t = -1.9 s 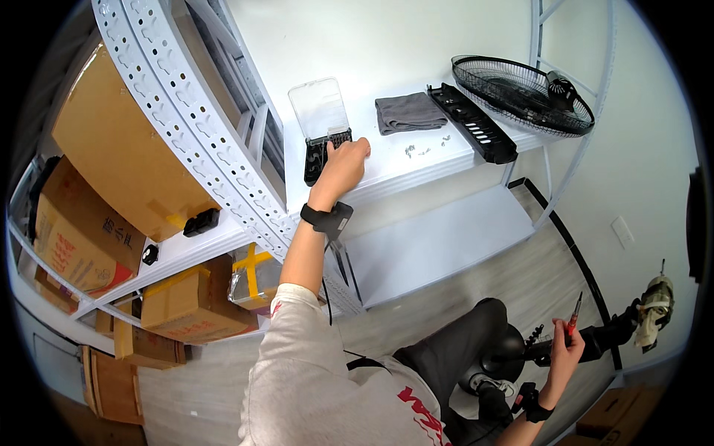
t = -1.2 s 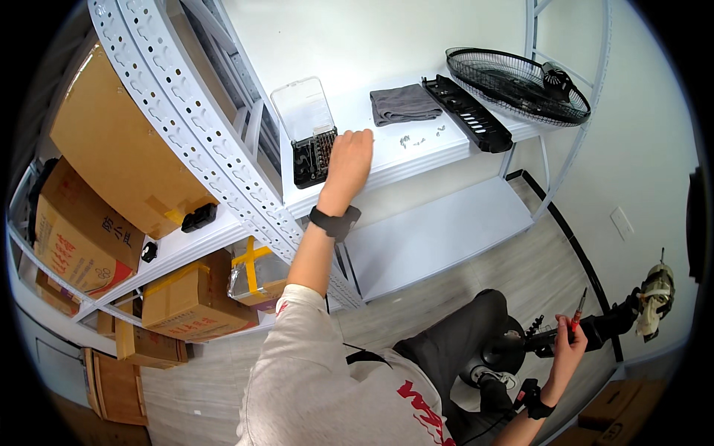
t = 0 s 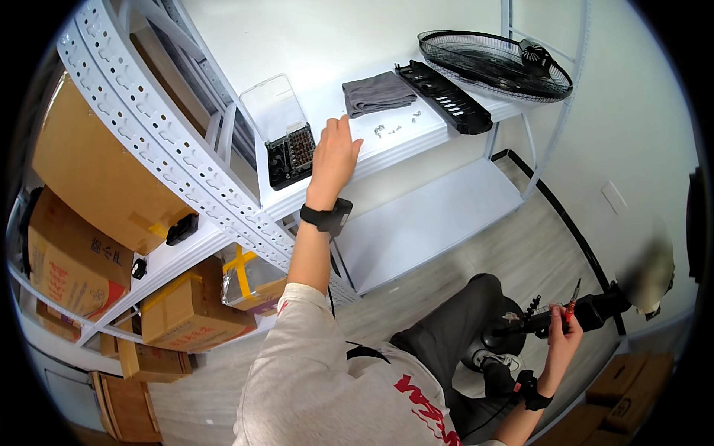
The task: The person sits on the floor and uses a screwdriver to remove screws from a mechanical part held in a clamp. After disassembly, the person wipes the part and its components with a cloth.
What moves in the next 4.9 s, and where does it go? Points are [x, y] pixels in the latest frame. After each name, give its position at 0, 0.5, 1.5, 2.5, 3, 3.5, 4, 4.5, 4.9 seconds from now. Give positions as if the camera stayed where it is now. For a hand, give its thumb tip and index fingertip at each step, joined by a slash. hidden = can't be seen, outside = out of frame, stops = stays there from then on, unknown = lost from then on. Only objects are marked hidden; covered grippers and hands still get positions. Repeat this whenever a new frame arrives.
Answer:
red and black screwdriver: [570, 309] [598, 352] [652, 327] [641, 344] [640, 339] [635, 337] [599, 327] [604, 311] [606, 314]
cream plastic gearbox with black knob: [647, 297] [647, 297] [644, 294] [644, 307] [643, 309] [649, 289] [644, 278] stops
metal fan motor on black stand: [655, 268] [655, 268] [654, 258] [653, 262] [654, 264] [656, 253] [654, 248] stops
left hand: [358, 140]/[346, 121] [577, 254]/[595, 225] [634, 298]/[645, 283] [630, 311]/[647, 302] [631, 311]/[648, 305] [641, 292]/[653, 277] [635, 284]/[636, 265] [632, 294]/[634, 281] [636, 298]/[637, 292]
right hand: [557, 308]/[552, 308] [587, 335]/[579, 336] [642, 321]/[646, 309] [630, 330]/[642, 320] [627, 327]/[644, 319] [620, 330]/[632, 321] [594, 334]/[593, 328] [598, 321]/[599, 311] [600, 323]/[601, 314]

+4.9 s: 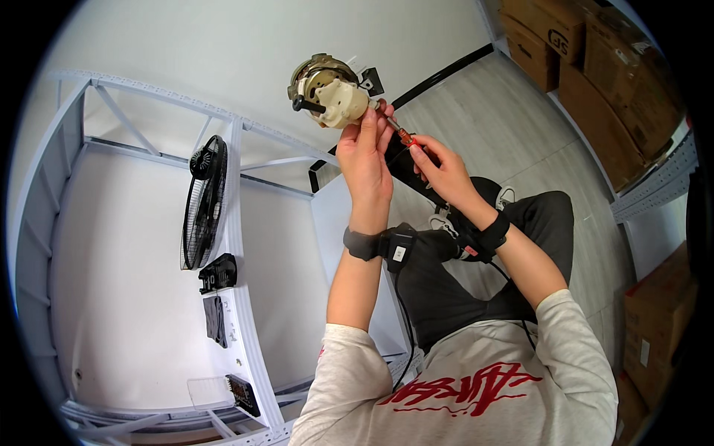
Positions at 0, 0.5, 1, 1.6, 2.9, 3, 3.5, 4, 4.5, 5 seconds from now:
cream plastic gearbox with black knob: [341, 103] [331, 110] [331, 111] [335, 111] [343, 118] stops
left hand: [365, 111]/[368, 103] [352, 120]/[359, 111] [353, 119]/[359, 112] [356, 121]/[362, 114] [366, 130]/[370, 118] stops
right hand: [411, 150]/[407, 143] [405, 156]/[401, 149] [402, 156]/[396, 149] [403, 152]/[401, 132] [407, 156]/[409, 165] [406, 156]/[408, 166] [403, 155]/[410, 162] [410, 148]/[405, 165] [400, 158]/[406, 168] [412, 157]/[402, 170]

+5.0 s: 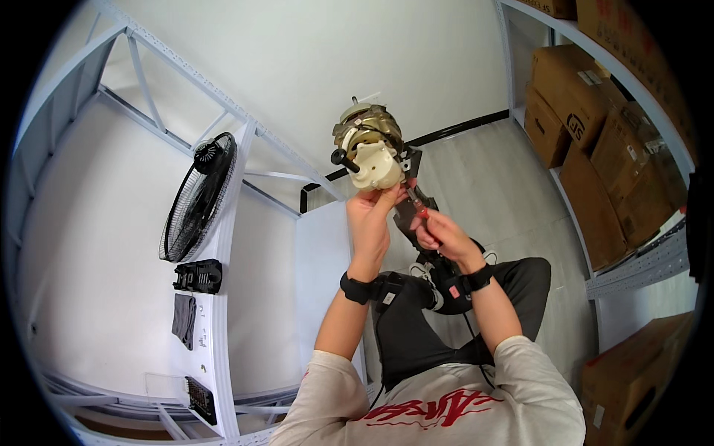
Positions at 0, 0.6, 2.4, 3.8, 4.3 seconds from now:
right hand: [425, 217]/[412, 226] [412, 214]/[419, 212] [413, 226]/[409, 220] [412, 224]/[417, 211] [415, 225]/[417, 215]

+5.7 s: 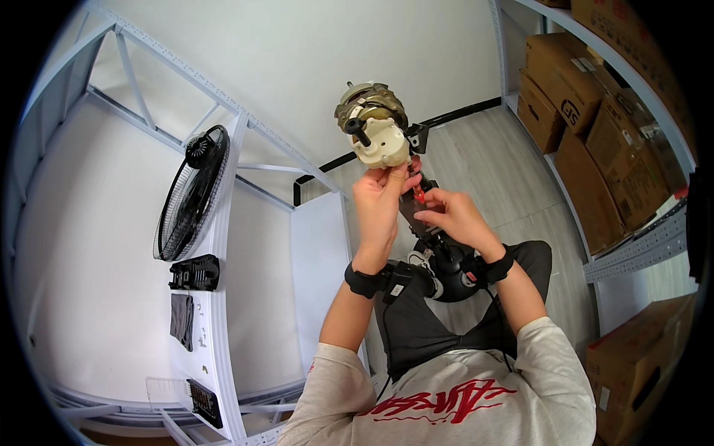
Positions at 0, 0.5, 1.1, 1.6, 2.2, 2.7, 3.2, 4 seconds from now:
right hand: [418, 218]/[421, 202] [420, 213]/[416, 201] [423, 211]/[417, 192] [422, 214]/[416, 194] [425, 212]/[426, 191] [421, 211]/[423, 191] [427, 207]/[428, 189] [426, 205]/[424, 184]

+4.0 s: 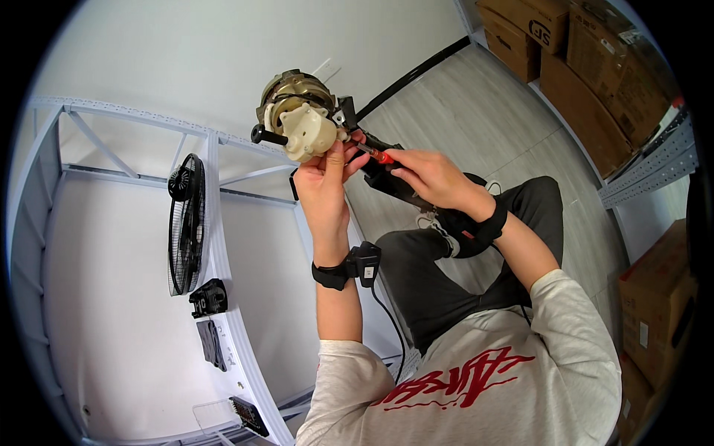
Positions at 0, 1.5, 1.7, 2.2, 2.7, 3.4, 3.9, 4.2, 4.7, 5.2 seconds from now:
red and black screwdriver: [382, 157] [384, 157] [380, 160] [385, 161] [384, 162] [391, 169] [399, 165] [400, 156] [381, 127] [379, 144]
right hand: [396, 173]/[387, 152] [391, 173]/[393, 152] [389, 181]/[391, 161] [388, 181]/[393, 158] [389, 183]/[400, 165] [394, 187]/[400, 168] [399, 189]/[407, 172] [397, 181]/[407, 167] [370, 148]/[369, 128] [367, 146]/[363, 130]

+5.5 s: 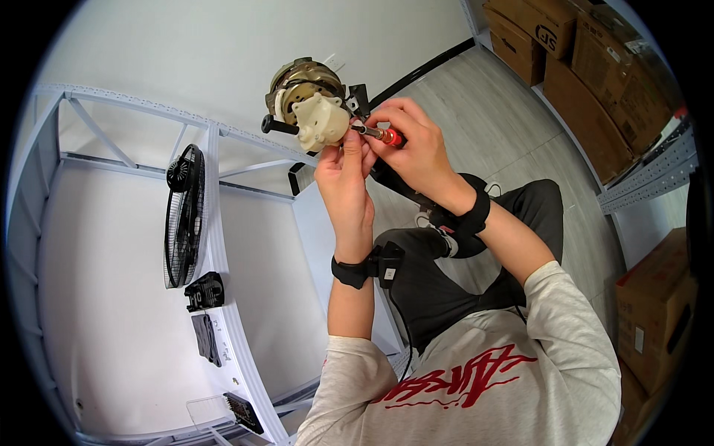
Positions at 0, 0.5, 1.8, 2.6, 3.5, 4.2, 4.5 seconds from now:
red and black screwdriver: [388, 136] [396, 145] [283, 275] [243, 383] [293, 271] [264, 272] [248, 269]
cream plastic gearbox with black knob: [320, 122] [329, 120] [238, 309] [242, 416] [219, 341] [218, 342] [229, 340]
metal fan motor on black stand: [306, 86] [309, 84] [304, 102] stops
left hand: [348, 131]/[355, 121] [354, 135]/[357, 126] [255, 318]/[255, 310] [250, 411]/[250, 406] [230, 341]/[237, 340] [225, 348]/[226, 354] [233, 349]/[232, 354]
right hand: [378, 135]/[376, 121] [379, 139]/[378, 120] [273, 295]/[276, 291] [246, 383]/[247, 379] [287, 286]/[288, 287] [261, 288]/[267, 291] [248, 287]/[253, 290]

